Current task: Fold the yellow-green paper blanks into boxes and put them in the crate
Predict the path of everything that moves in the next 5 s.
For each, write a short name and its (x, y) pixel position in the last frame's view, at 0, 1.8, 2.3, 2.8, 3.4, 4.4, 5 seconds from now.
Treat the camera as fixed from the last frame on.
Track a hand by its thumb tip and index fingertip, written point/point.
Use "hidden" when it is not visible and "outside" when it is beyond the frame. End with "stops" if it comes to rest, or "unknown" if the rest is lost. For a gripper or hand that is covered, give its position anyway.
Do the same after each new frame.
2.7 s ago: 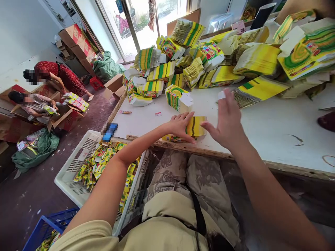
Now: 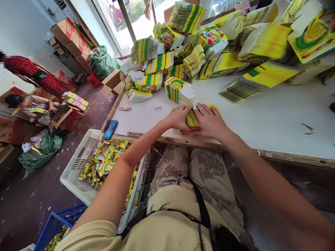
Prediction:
stack of yellow-green paper blanks: (197, 119) (188, 122) (190, 122) (190, 125) (194, 117) (189, 122) (187, 120)
left hand: (189, 132)/(193, 107) (166, 112)/(169, 111) unknown
right hand: (187, 130)/(192, 105) (199, 113)/(203, 113) (207, 111)/(208, 117) (216, 109)/(206, 117) (217, 114)/(219, 108) (194, 135)/(197, 110) (183, 132)/(190, 110)

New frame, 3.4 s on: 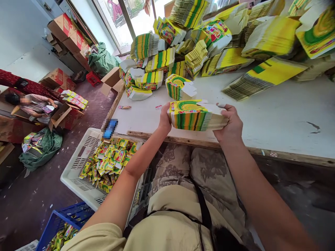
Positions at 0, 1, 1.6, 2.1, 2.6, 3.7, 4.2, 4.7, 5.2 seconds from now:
stack of yellow-green paper blanks: (196, 116) (190, 121) (189, 119) (192, 118) (198, 118) (198, 113) (198, 115) (205, 109) (206, 113)
left hand: (168, 102)/(177, 103) (180, 132)/(183, 110) (186, 132)/(188, 108) (183, 134)/(187, 107) (192, 131)/(196, 103) (205, 122)/(184, 100) (205, 124)/(187, 104) (206, 127)/(193, 96) (202, 131)/(197, 97)
right hand: (220, 113)/(222, 106) (195, 134)/(199, 109) (184, 131)/(191, 108) (192, 133)/(201, 110) (202, 134)/(203, 134) (206, 128)/(208, 130) (218, 120)/(217, 126) (238, 108)/(230, 113) (258, 102)/(238, 110)

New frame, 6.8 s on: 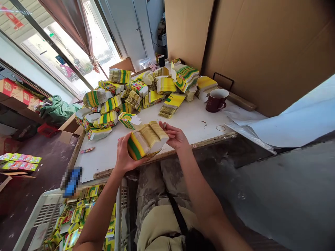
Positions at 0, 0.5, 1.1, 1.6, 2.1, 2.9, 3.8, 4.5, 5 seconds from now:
stack of yellow-green paper blanks: (147, 140) (139, 135) (139, 134) (127, 138) (114, 142) (134, 141) (143, 146) stops
left hand: (147, 157)/(132, 133) (142, 150)/(123, 131) (143, 147)/(124, 131) (124, 144)/(123, 132) (102, 141)/(114, 135) (131, 140)/(128, 133) (146, 159)/(140, 136) (66, 201)/(57, 199) (73, 176)/(67, 171)
right hand: (164, 125)/(165, 123) (162, 134)/(164, 131) (162, 133)/(163, 127) (162, 134)/(165, 133) (161, 139)/(163, 142) (204, 128)/(212, 127) (142, 160)/(138, 138) stops

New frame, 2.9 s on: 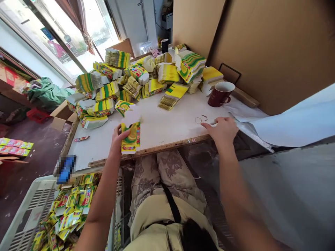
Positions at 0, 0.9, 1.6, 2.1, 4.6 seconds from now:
stack of yellow-green paper blanks: (131, 132) (141, 137) stops
left hand: (128, 131)/(125, 123) (143, 151)/(138, 127) (59, 189)/(50, 186) (66, 165)/(60, 160) (62, 165)/(58, 163)
right hand: (204, 122)/(212, 122) (139, 151)/(135, 129) stops

